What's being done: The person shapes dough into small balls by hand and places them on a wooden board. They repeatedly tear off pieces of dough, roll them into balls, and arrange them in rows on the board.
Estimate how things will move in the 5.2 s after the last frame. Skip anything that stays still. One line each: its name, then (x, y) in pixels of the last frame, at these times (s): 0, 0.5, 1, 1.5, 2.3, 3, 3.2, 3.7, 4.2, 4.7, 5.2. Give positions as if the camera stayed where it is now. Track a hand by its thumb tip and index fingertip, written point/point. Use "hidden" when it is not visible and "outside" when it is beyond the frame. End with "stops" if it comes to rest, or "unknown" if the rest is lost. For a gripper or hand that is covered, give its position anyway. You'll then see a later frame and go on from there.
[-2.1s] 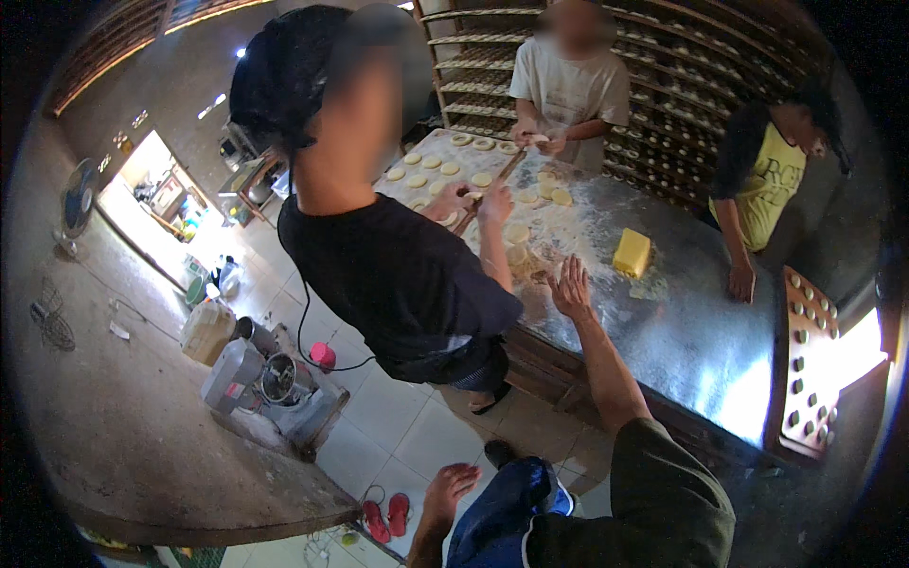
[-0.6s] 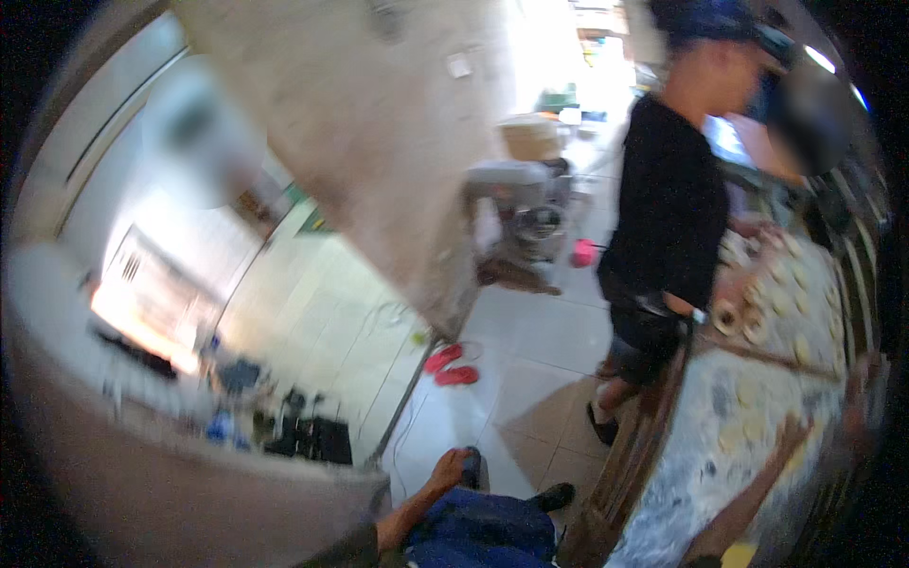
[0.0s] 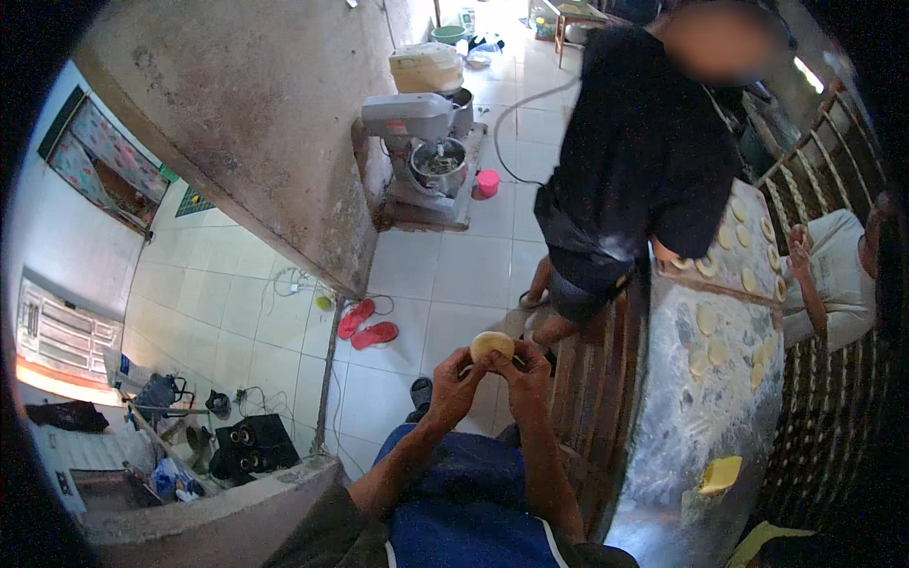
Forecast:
pale dough piece: (491, 346) (356, 260) (387, 159) (462, 109) (560, 68) (640, 77) (651, 85) (679, 105) (668, 122) (659, 152) (662, 149)
left hand: (489, 360)/(487, 351) (358, 268)/(366, 257) (389, 178)/(389, 160) (454, 106)/(462, 119) (567, 67)/(562, 77) (644, 84)/(642, 91) (670, 98)/(662, 101) (688, 118)/(676, 119) (682, 144)/(669, 141) (668, 172)/(676, 180) (685, 159)/(695, 165)
right hand: (494, 354)/(499, 343) (367, 276)/(380, 256) (401, 145)/(394, 149) (478, 97)/(465, 116) (575, 70)/(562, 84) (647, 77)/(637, 87) (668, 94)/(655, 101) (683, 115)/(675, 121) (667, 143)/(661, 142) (645, 162)/(641, 174) (695, 171)/(701, 181)

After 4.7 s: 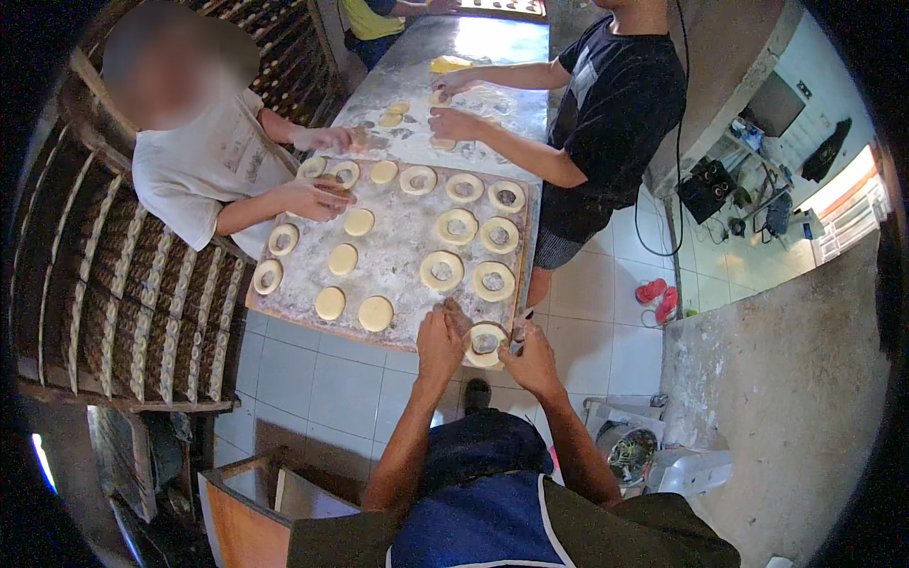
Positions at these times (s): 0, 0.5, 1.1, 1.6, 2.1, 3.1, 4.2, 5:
pale dough piece: (375, 314) (375, 314) (358, 347) (355, 391) (371, 392) (399, 384) (442, 331) (442, 328)
pale dough piece: (330, 302) (330, 302) (330, 302) (330, 302) (330, 302) (330, 302) (330, 302) (361, 317)
left hand: (468, 321)/(455, 312) (415, 353)/(401, 337) (355, 353)/(355, 342) (345, 382)/(336, 361) (346, 377)/(346, 373) (374, 360)/(395, 367) (435, 327)/(425, 316) (364, 315)/(357, 308)
right hand: (498, 345)/(514, 323) (409, 324)/(410, 302) (369, 347)/(372, 331) (356, 402)/(346, 371) (357, 370)/(372, 381) (390, 361)/(403, 381) (458, 331)/(464, 307) (402, 357)/(409, 336)

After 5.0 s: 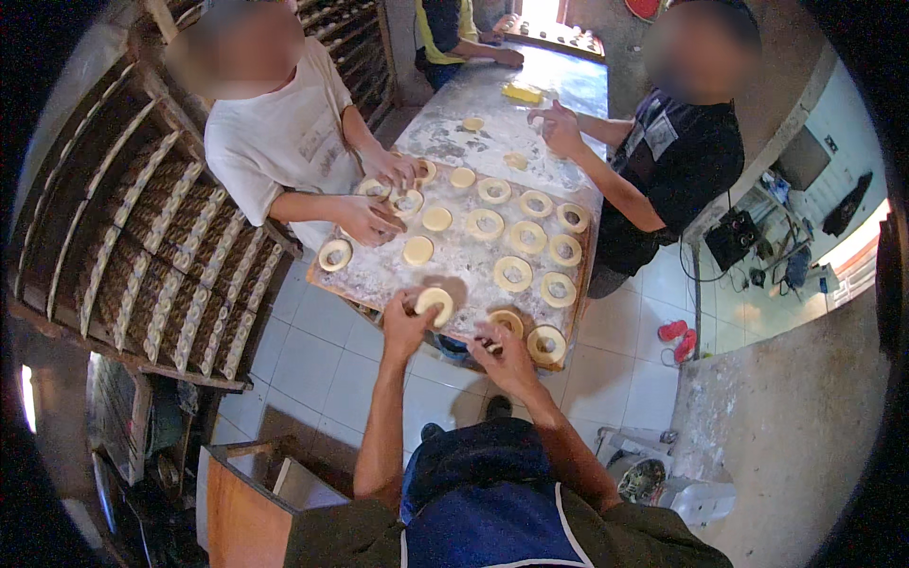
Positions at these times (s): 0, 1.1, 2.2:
pale dough piece: (433, 305) (435, 381) (440, 393)
left hand: (436, 305)/(428, 298) (432, 394)/(419, 368) (413, 369)/(432, 378)
right hand: (469, 348)/(476, 330) (453, 346)/(444, 362) (441, 366)/(447, 389)

